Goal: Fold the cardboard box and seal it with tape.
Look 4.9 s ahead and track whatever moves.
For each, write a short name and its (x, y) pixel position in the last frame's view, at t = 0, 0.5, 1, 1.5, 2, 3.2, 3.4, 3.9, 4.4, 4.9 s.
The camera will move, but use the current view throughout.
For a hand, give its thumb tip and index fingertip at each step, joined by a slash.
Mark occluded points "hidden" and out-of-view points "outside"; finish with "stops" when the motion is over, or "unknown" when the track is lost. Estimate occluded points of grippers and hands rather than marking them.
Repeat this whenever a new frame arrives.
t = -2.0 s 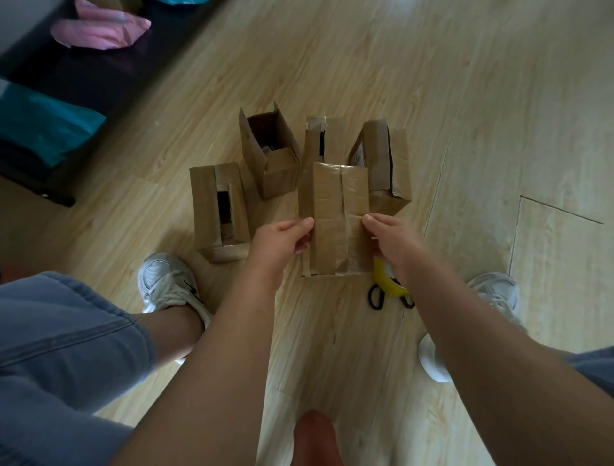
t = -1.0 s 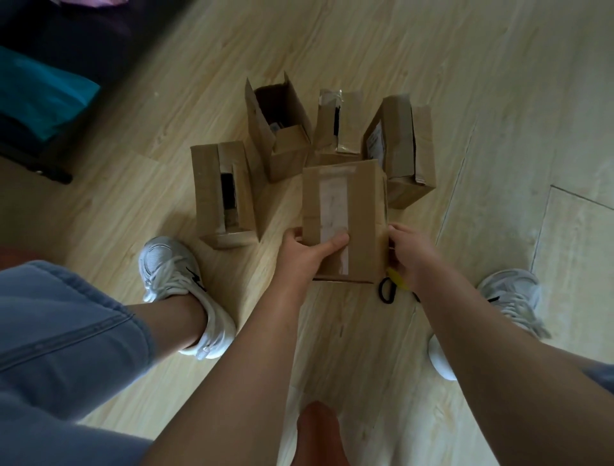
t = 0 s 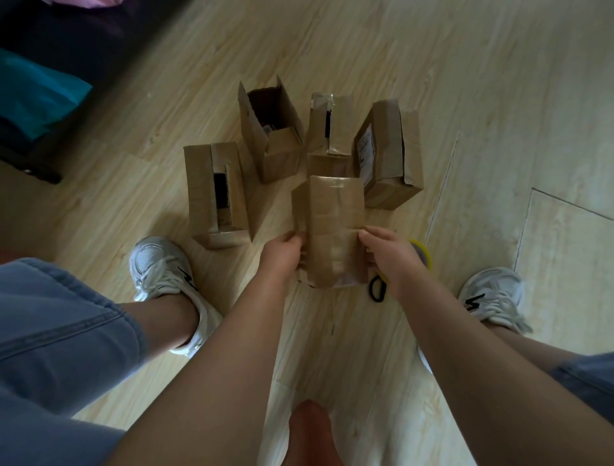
sealed cardboard box with shipping label: (332, 232) (311, 230) (312, 229) (412, 132) (503, 109) (491, 126) (487, 128) (485, 124) (486, 131) (519, 93)
left hand: (304, 226)/(309, 239) (304, 236)/(273, 221) (301, 239)/(299, 231) (396, 154)/(364, 145) (482, 131)/(471, 128) (389, 145)/(378, 131) (397, 158)/(376, 141) (446, 129)/(459, 109) (452, 152)/(455, 150) (497, 120)/(509, 88)
right hand: (360, 234)/(356, 229) (342, 248)/(334, 229) (327, 266)/(348, 242) (434, 182)/(453, 158) (508, 142)/(528, 135) (466, 150)/(463, 149) (436, 156)/(435, 156) (487, 147)/(503, 139) (493, 150)/(495, 156) (539, 128)/(524, 131)

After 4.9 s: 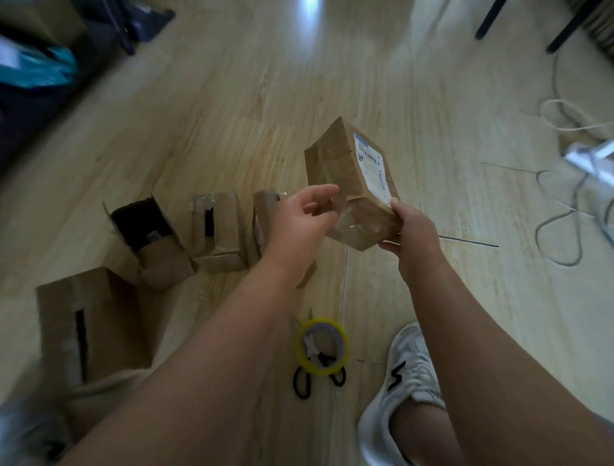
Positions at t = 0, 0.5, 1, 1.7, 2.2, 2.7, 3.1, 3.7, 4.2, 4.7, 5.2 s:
sealed cardboard box with shipping label: (353, 184) (289, 216) (259, 243) (196, 241) (187, 265) (215, 360) (198, 360) (203, 357) (205, 361) (217, 356) (217, 356)
yellow tape roll: (322, 346) (322, 346) (322, 346) (322, 346) (322, 346) (322, 346) (322, 346) (322, 346) (322, 346) (296, 336) (253, 353)
left hand: (338, 214)/(340, 185) (318, 254)/(307, 239) (296, 256)/(271, 250) (196, 270)/(198, 260) (190, 292)/(183, 276) (246, 369)/(256, 366) (233, 361)/(242, 362) (238, 381)/(237, 328) (243, 362)/(231, 320) (237, 341)/(232, 316) (216, 333)/(221, 329)
right hand: (390, 202)/(382, 204) (347, 248)/(324, 246) (317, 274)/(293, 276) (296, 266)/(278, 267) (278, 297)/(264, 289) (278, 332)/(274, 329) (247, 324)/(245, 314) (314, 341)/(308, 333) (334, 376)/(319, 363) (314, 367)/(306, 344) (277, 392)/(266, 363)

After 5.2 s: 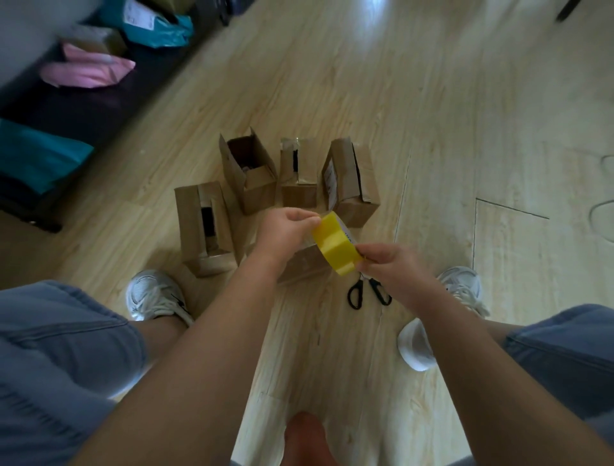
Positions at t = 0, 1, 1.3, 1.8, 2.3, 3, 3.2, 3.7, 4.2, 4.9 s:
sealed cardboard box with shipping label: (297, 258) (297, 258) (297, 258) (308, 250) (307, 252) (298, 249) (299, 249) (289, 251) (294, 257) (277, 254)
yellow tape roll: (336, 243) (352, 270) (354, 268) (353, 274) (348, 274) (348, 273) (347, 274) (345, 275) (345, 279) (337, 283)
left hand: (317, 216)/(319, 217) (328, 204)/(324, 211) (325, 203)/(323, 208) (324, 210)/(320, 214) (320, 216)/(318, 218) (315, 214)/(311, 198) (305, 208)/(312, 202) (323, 225)/(328, 216) (321, 231)/(332, 228) (329, 228)/(323, 225)
right hand: (357, 262)/(348, 246) (350, 243)/(354, 269) (352, 232)/(361, 264) (348, 243)/(359, 272) (347, 245)/(361, 270) (345, 251)/(361, 275) (346, 253)/(360, 277) (343, 249)/(351, 277) (344, 249)/(355, 278) (338, 261)/(342, 290)

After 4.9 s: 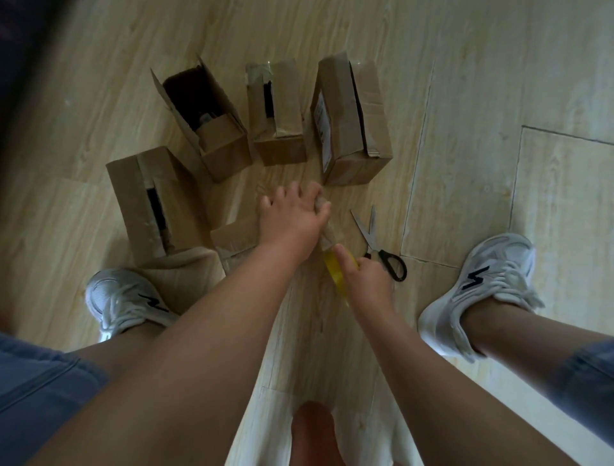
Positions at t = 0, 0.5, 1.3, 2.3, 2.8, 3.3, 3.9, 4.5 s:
sealed cardboard box with shipping label: (259, 238) (259, 239) (265, 243) (287, 281) (294, 282) (295, 284) stops
yellow tape roll: (338, 271) (340, 271) (345, 272) (327, 220) (337, 220) stops
black-handled scissors: (375, 250) (375, 250) (375, 250) (375, 250) (375, 250) (378, 256) (382, 320) (359, 362)
left hand: (324, 199)/(316, 192) (329, 210)/(322, 210) (329, 225)/(340, 222) (305, 217)/(305, 209) (307, 216)/(308, 210) (305, 217)/(306, 208) (297, 218)/(290, 198) (298, 219)/(299, 211)
right hand: (338, 242)/(344, 279) (339, 243)/(348, 279) (336, 240)/(355, 270) (327, 211)/(329, 195) (382, 240)/(391, 244) (363, 267)/(382, 269) (349, 270)/(358, 277) (339, 287)/(343, 305)

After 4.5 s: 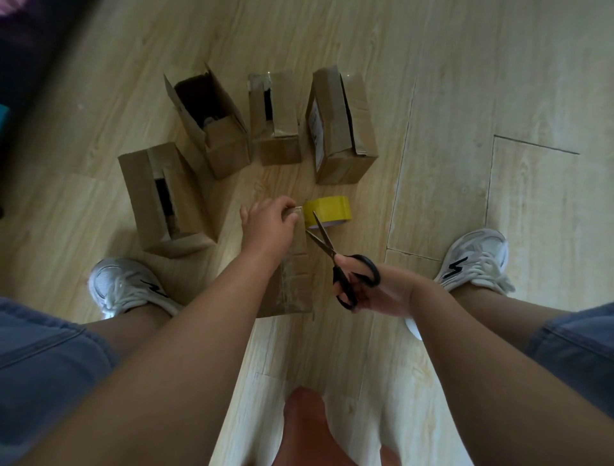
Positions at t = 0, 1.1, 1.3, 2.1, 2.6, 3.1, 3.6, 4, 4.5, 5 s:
sealed cardboard box with shipping label: (286, 267) (284, 268) (285, 268) (284, 269) (285, 269) (285, 269) (280, 267) (270, 254) (301, 206) (303, 206)
black-handled scissors: (340, 261) (330, 242) (330, 244) (348, 269) (352, 274) stops
left hand: (293, 209)/(294, 202) (291, 209)/(292, 202) (292, 210)/(292, 201) (289, 211)/(294, 201) (288, 213)/(289, 202) (289, 210)/(291, 200) (259, 227)/(238, 217) (238, 211)/(240, 235) (238, 177)/(255, 184) (294, 221)/(262, 173)
right hand: (329, 265)/(333, 285) (315, 237)/(334, 260) (314, 239)/(326, 271) (364, 287)/(364, 283) (298, 217)/(296, 205) (299, 233)/(296, 255) (286, 252)/(298, 256) (273, 266)/(283, 256) (332, 226)/(341, 208) (345, 204)/(349, 206)

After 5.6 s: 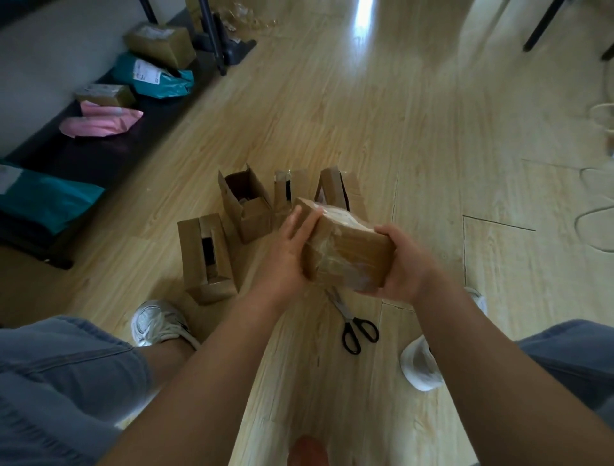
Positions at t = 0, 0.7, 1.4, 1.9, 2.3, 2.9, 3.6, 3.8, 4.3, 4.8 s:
sealed cardboard box with shipping label: (343, 246) (336, 218) (413, 203) (405, 211) stops
yellow tape roll: (335, 267) (335, 267) (335, 267) (335, 267) (333, 267) (330, 267) (333, 261) (331, 264) (325, 279) (332, 271)
left hand: (322, 269)/(320, 205) (324, 245)/(321, 246) (366, 200)/(363, 197) (325, 211)/(329, 205) (304, 282)/(308, 278) (315, 276)/(312, 269) (319, 266)/(322, 249) (319, 262)/(322, 255) (306, 265)/(308, 267) (309, 270)/(317, 264)
right hand: (371, 233)/(358, 242) (358, 247)/(357, 237) (425, 209)/(425, 214) (421, 222)/(419, 225) (350, 255)/(345, 245) (337, 265)/(328, 248) (326, 265)/(334, 247) (321, 270)/(332, 247) (323, 290)/(318, 265) (323, 280)/(328, 255)

